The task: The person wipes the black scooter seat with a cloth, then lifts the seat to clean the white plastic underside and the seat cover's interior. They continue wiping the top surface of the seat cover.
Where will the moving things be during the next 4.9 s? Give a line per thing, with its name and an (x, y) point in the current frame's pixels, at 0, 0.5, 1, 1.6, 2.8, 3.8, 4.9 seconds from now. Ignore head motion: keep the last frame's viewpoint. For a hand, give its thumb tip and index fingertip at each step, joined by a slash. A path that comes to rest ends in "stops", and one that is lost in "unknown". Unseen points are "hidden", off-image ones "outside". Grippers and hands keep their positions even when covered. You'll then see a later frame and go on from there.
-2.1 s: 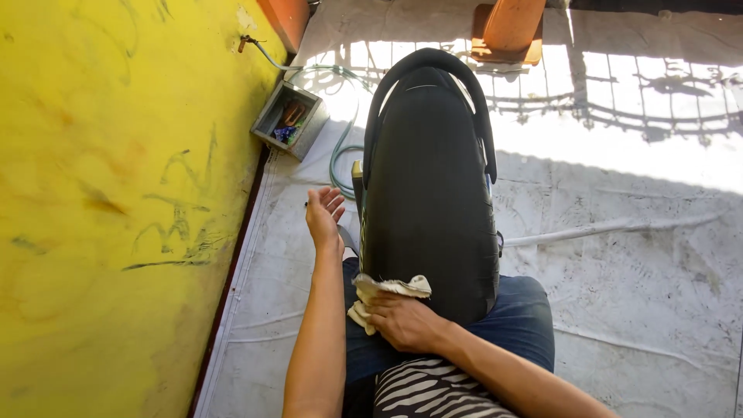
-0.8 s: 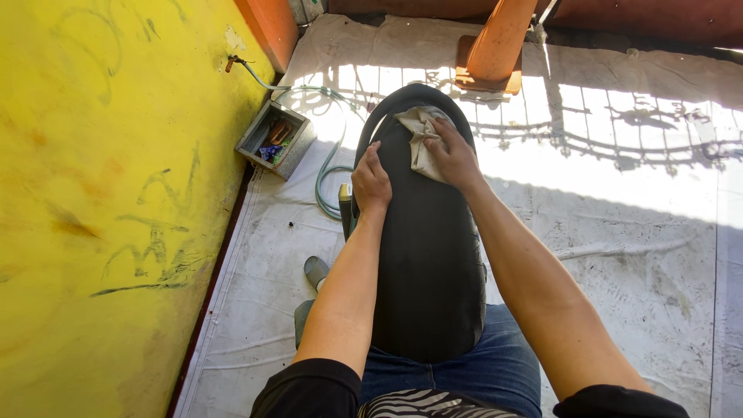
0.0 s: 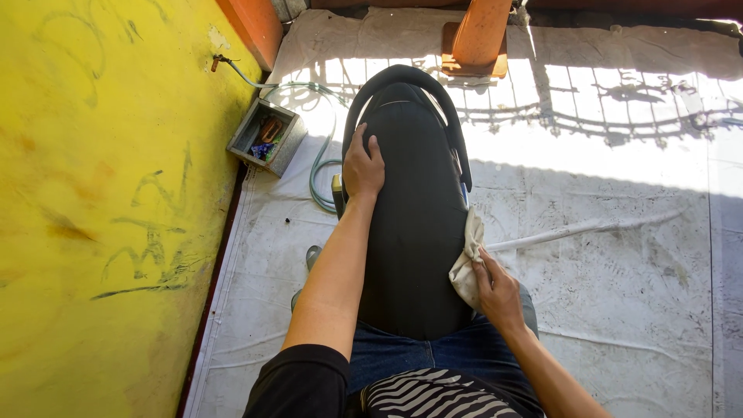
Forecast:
cream cleaning cloth: (469, 262) (452, 235) (401, 111) (421, 270) (552, 269) (439, 136) (414, 289)
left hand: (371, 138)/(364, 124) (398, 171)/(369, 139) (354, 176)/(338, 156) (373, 181)/(349, 156) (437, 146)/(435, 115) (398, 95)/(405, 100) (430, 202)/(424, 164)
right hand: (476, 266)/(475, 249) (430, 268)/(439, 233) (376, 115)/(378, 96) (408, 292)/(397, 281) (599, 282)/(580, 257) (415, 145)/(420, 117) (414, 318)/(393, 312)

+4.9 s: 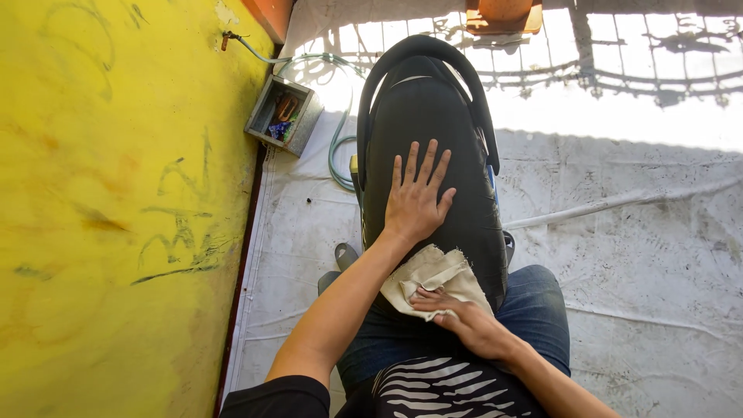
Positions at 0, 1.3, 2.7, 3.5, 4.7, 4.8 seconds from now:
cream cleaning cloth: (435, 284) (407, 232) (411, 217) (416, 264) (426, 281) (434, 274)
left hand: (452, 191)/(445, 150) (407, 264)/(384, 242) (422, 211)/(405, 179) (431, 260)/(413, 229) (394, 264)/(414, 234) (400, 262)/(431, 242)
right hand: (436, 316)/(414, 308) (415, 266)/(395, 252) (417, 220)/(428, 182) (422, 274)/(429, 234) (443, 281)/(462, 239) (439, 299)/(474, 237)

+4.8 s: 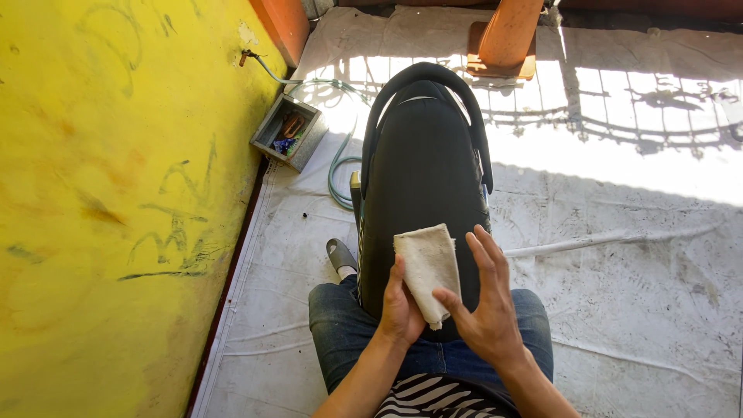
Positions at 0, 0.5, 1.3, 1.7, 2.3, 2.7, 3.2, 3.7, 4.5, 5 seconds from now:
cream cleaning cloth: (428, 272) (515, 229) (449, 167) (411, 205) (455, 204) (453, 199) (458, 207) (470, 209) (465, 385) (377, 287)
left hand: (397, 259)/(426, 247) (361, 224)/(351, 208) (342, 192)/(347, 180) (375, 129)/(377, 123) (406, 133)/(385, 111) (398, 126)/(384, 102) (396, 140)/(385, 110) (396, 142)/(388, 110) (393, 173)/(395, 138) (390, 281)/(382, 245)
right hand: (433, 292)/(469, 235) (528, 224)/(528, 209) (467, 163)/(457, 148) (392, 233)/(383, 210) (430, 223)/(436, 194) (425, 217)/(435, 191) (432, 222)/(446, 193) (446, 214)/(467, 188) (450, 382)/(474, 385) (386, 290)/(384, 276)

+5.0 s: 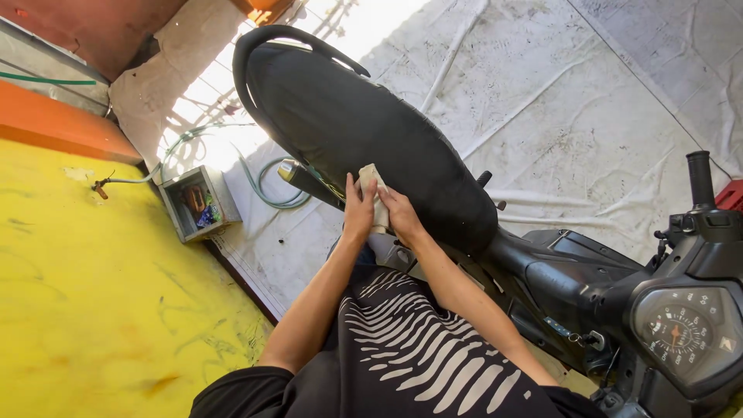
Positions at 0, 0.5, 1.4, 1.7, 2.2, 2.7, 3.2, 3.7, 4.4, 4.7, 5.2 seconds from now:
cream cleaning cloth: (374, 195) (488, 223) (427, 175) (465, 141) (295, 90) (485, 321) (523, 243) (552, 291) (605, 381) outside (505, 250)
black scooter seat with white underside: (371, 149) (371, 149) (371, 149) (371, 149) (371, 149) (363, 130) (476, 131) (679, 278) (697, 316) (708, 324) (687, 318)
left hand: (376, 181)/(349, 175) (374, 154)/(370, 140) (274, 80)/(262, 51) (274, 80)/(264, 56) (252, 47)/(258, 45) (255, 27)/(259, 33) outside (653, 323)/outside (581, 290)/(639, 289) (582, 293)/(645, 290) (543, 239)/(536, 257)
right hand: (380, 188)/(370, 186) (497, 223)/(510, 214) (419, 198)/(417, 172) (457, 151)/(467, 142) (293, 111)/(287, 87) (498, 336)/(502, 332) (535, 248)/(534, 244) (620, 339)/(621, 319) (645, 397)/(651, 389) outside (488, 253)/(527, 244)

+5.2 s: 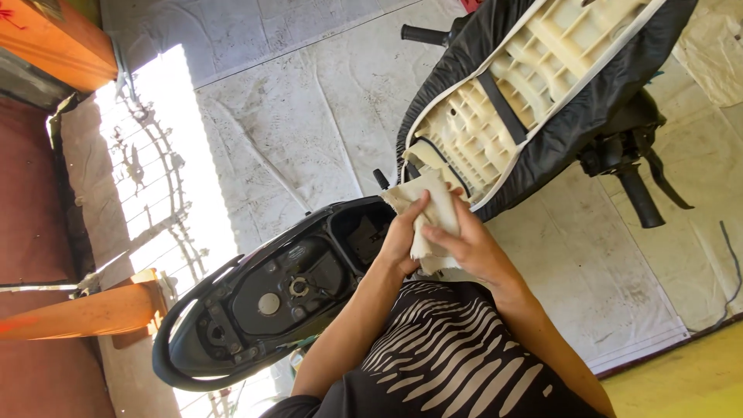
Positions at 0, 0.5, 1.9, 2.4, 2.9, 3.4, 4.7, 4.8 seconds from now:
cream cleaning cloth: (427, 215) (324, 254) (394, 144) (436, 165) (444, 190) (447, 118) (439, 160) (432, 161)
black scooter seat with white underside: (528, 93) (528, 93) (548, 71) (552, 65) stops
left hand: (428, 181)/(444, 187) (314, 240)/(322, 241) (403, 143)/(394, 120) (443, 201)/(448, 162) (437, 196)/(452, 196) (456, 142)/(446, 99) (444, 181)/(449, 153) (434, 172)/(427, 152)
right hand: (422, 233)/(426, 196) (407, 266)/(404, 242) (574, 110)/(640, 84) (572, 114)/(635, 88) (572, 115)/(636, 89) (568, 113)/(631, 85) (570, 109)/(635, 85) (570, 107)/(634, 81)

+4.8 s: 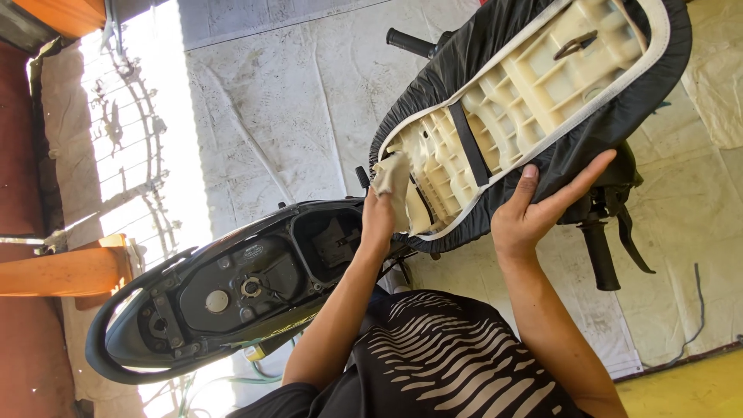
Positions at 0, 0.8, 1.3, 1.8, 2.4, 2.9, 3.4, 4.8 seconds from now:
cream cleaning cloth: (395, 186) (410, 174) (424, 172) (420, 223) (415, 175) (406, 211) (404, 167) (406, 181)
left hand: (393, 199)/(392, 174) (401, 171)/(406, 163) (436, 199)/(430, 155) (406, 239)/(419, 228) (410, 204)/(411, 166) (390, 205)/(402, 201) (421, 171)/(411, 168) (420, 192)/(415, 173)

